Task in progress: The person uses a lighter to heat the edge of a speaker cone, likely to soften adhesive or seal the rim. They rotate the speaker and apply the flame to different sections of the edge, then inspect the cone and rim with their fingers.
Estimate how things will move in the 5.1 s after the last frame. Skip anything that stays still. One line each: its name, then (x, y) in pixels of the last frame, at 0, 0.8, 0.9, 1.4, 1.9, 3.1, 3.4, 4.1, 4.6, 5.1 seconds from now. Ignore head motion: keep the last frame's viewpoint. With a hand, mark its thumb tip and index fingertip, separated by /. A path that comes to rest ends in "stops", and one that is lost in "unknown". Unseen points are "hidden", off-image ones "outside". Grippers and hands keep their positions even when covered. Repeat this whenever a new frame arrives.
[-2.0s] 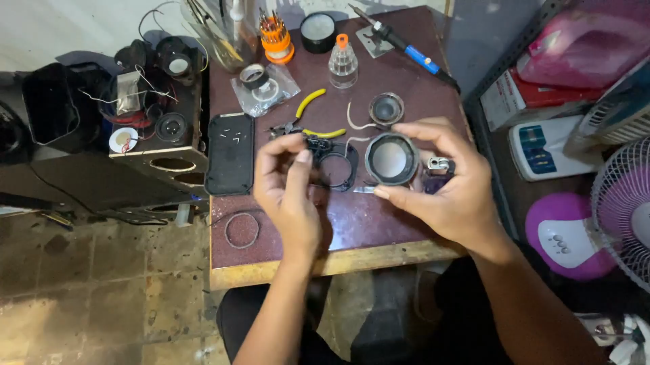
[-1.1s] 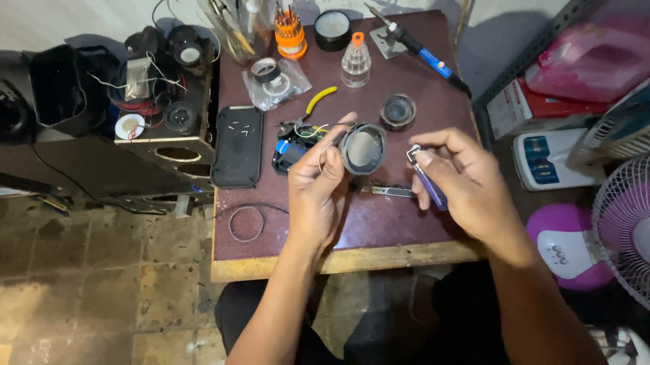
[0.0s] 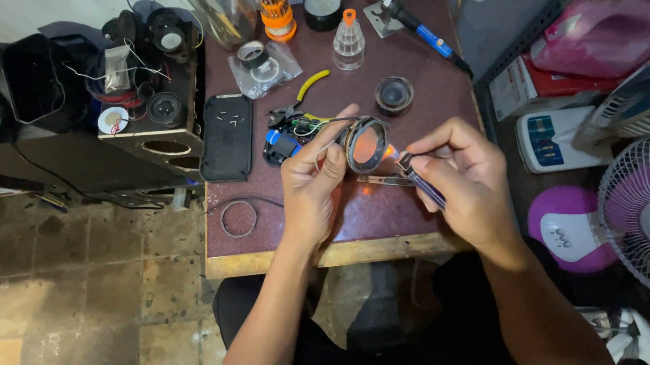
small speaker driver with silver cone and wires: (366, 145) (366, 145) (365, 147) (380, 152) (379, 153) (375, 152) stops
purple lighter: (421, 181) (431, 167) (438, 155) (440, 158) (435, 153) stops
gray speaker gasket ring: (368, 145) (368, 145) (367, 147) (383, 153) (389, 158) (392, 162) stops
left hand: (343, 145)/(351, 119) (341, 148)/(350, 118) (343, 151)/(351, 120) (359, 154)/(374, 129) (359, 156)/(373, 130) (353, 157)/(366, 130) (352, 156)/(365, 129) (351, 155)/(362, 127) stops
right hand: (418, 164)/(412, 150) (426, 147)/(424, 132) (440, 133)/(436, 93) (403, 152)/(413, 152) (407, 154)/(412, 159) (410, 153)/(412, 155) (410, 154)/(411, 158) (411, 153)/(411, 156) stops

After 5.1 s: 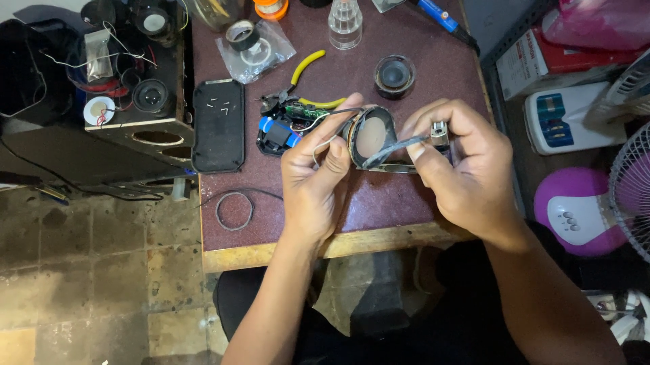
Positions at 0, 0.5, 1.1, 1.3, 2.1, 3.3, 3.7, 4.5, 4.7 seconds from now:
small speaker driver with silver cone and wires: (371, 136) (368, 134) (362, 129) (361, 128) (357, 126) (350, 123) stops
purple lighter: (441, 139) (441, 139) (444, 139) (444, 139) (444, 150) (441, 160) (440, 162) stops
left hand: (344, 142)/(356, 109) (343, 144)/(349, 107) (340, 140)/(344, 102) (340, 139)/(344, 101) (337, 143)/(332, 96) (332, 144)/(319, 98) stops
right hand: (413, 137)/(415, 140) (414, 139)/(417, 139) (415, 133)/(419, 137) (417, 132)/(419, 135) (415, 136)/(423, 137) (410, 146)/(419, 144) stops

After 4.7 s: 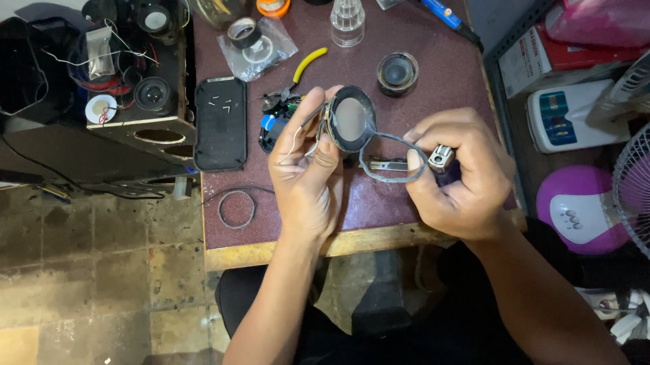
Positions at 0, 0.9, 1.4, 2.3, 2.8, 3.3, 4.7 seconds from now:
small speaker driver with silver cone and wires: (349, 120) (339, 124) (350, 129) (383, 149) (372, 137) (369, 135) (325, 114)
purple lighter: (443, 163) (417, 155) (412, 173) (457, 141) (452, 143) (450, 143) (445, 145)
gray speaker gasket ring: (392, 158) (380, 149) (390, 153) (415, 168) (407, 167) (405, 167) (402, 170)
left hand: (332, 141)/(317, 95) (323, 148)/(303, 96) (335, 153)/(311, 98) (363, 160)/(364, 112) (355, 155)/(339, 99) (354, 154)/(332, 94) (311, 135)/(290, 82)
right hand: (414, 148)/(419, 147) (411, 138)/(390, 110) (405, 158)/(407, 144) (425, 142)/(410, 130) (406, 145)/(411, 156) (406, 145)/(412, 160) (403, 150)/(409, 160)

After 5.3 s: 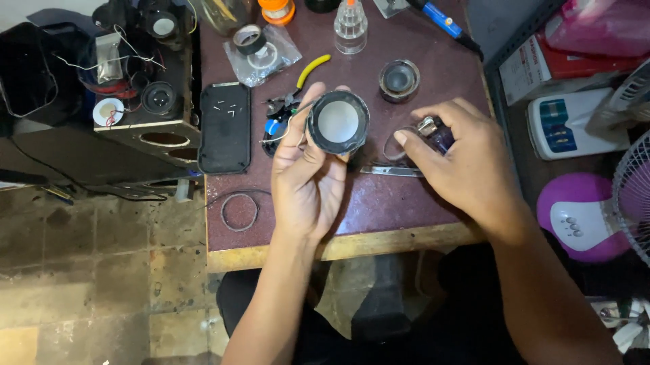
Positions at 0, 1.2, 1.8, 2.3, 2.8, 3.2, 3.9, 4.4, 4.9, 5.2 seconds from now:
small speaker driver with silver cone and wires: (338, 122) (373, 124) (378, 126) (380, 129) (376, 130) (381, 132) (375, 129) (379, 135) (372, 135) (372, 137)
purple lighter: (437, 135) (415, 119) stops
left hand: (321, 140)/(322, 95) (350, 135)/(355, 109) (356, 138)/(361, 110) (356, 138)/(364, 114) (350, 135)/(361, 115) (355, 136)/(366, 117) (360, 150)/(347, 106) (363, 157)/(349, 107) (355, 156)/(344, 105) (358, 153)/(347, 106)
right hand: (401, 135)/(414, 117) (383, 157)/(400, 143) (400, 144)/(406, 142) (404, 148)/(406, 146) (391, 168)/(403, 146) (396, 154)/(402, 148) (413, 144)/(411, 143) (405, 150)/(408, 153) (411, 146)/(408, 143) (412, 148)/(406, 149)

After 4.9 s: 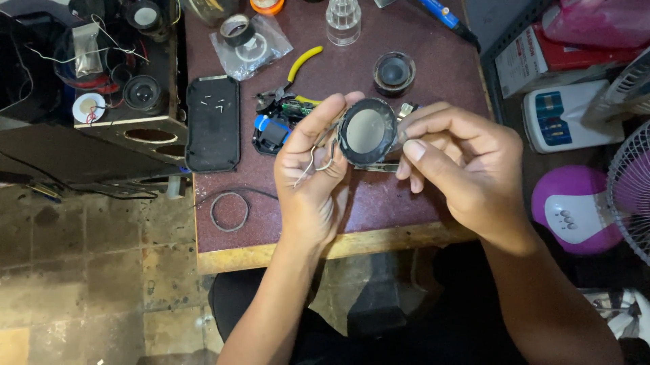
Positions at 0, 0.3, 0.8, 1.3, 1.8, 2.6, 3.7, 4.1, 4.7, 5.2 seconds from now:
small speaker driver with silver cone and wires: (367, 132) (368, 134) (368, 134) (372, 128) (376, 132) (377, 135) (381, 138) (380, 139) (379, 137) (365, 137)
left hand: (349, 154)/(337, 101) (352, 152)/(341, 102) (349, 153)/(342, 101) (352, 146)/(343, 102) (357, 144)/(356, 104) (354, 136)/(362, 110) (359, 142)/(367, 115) (359, 140)/(369, 116) (358, 138)/(371, 111) (347, 144)/(362, 104)
right hand: (408, 144)/(405, 140) (409, 145)/(403, 147) (407, 146)/(408, 137) (404, 139)/(401, 141) (403, 145)/(405, 147) (395, 153)/(397, 151) (398, 161)/(397, 158) (398, 161)/(398, 157) (398, 163)/(401, 152) (403, 150)/(402, 137)

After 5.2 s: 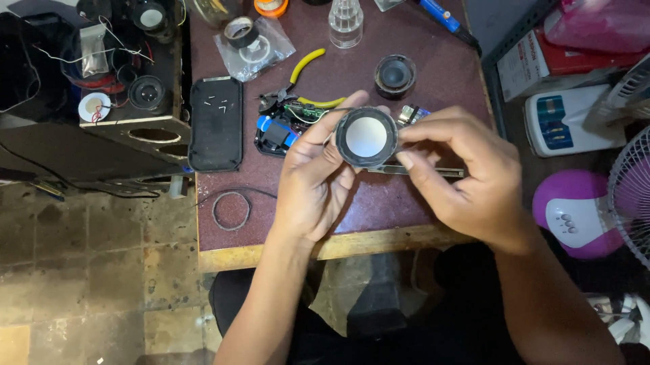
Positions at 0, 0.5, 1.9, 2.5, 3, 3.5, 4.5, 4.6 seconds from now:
small speaker driver with silver cone and wires: (366, 137) (368, 133) (336, 123) (357, 127) (382, 133) (370, 139) (369, 132) (369, 131)
slim metal utility knife: (414, 170) (414, 170) (382, 170) (414, 137) (455, 126) (452, 128) (419, 129) (418, 129)
left hand: (348, 143)/(363, 105) (349, 135)/(370, 105) (309, 123)/(325, 95) (333, 130)/(340, 94) (364, 141)/(373, 98) (342, 138)/(368, 103) (337, 140)/(360, 100) (337, 140)/(358, 98)
right hand: (403, 150)/(402, 137) (384, 159)/(398, 120) (377, 172)/(379, 167) (420, 133)/(410, 113) (404, 125)/(405, 113) (454, 132)/(406, 111) (423, 135)/(408, 115) (421, 135)/(405, 116)

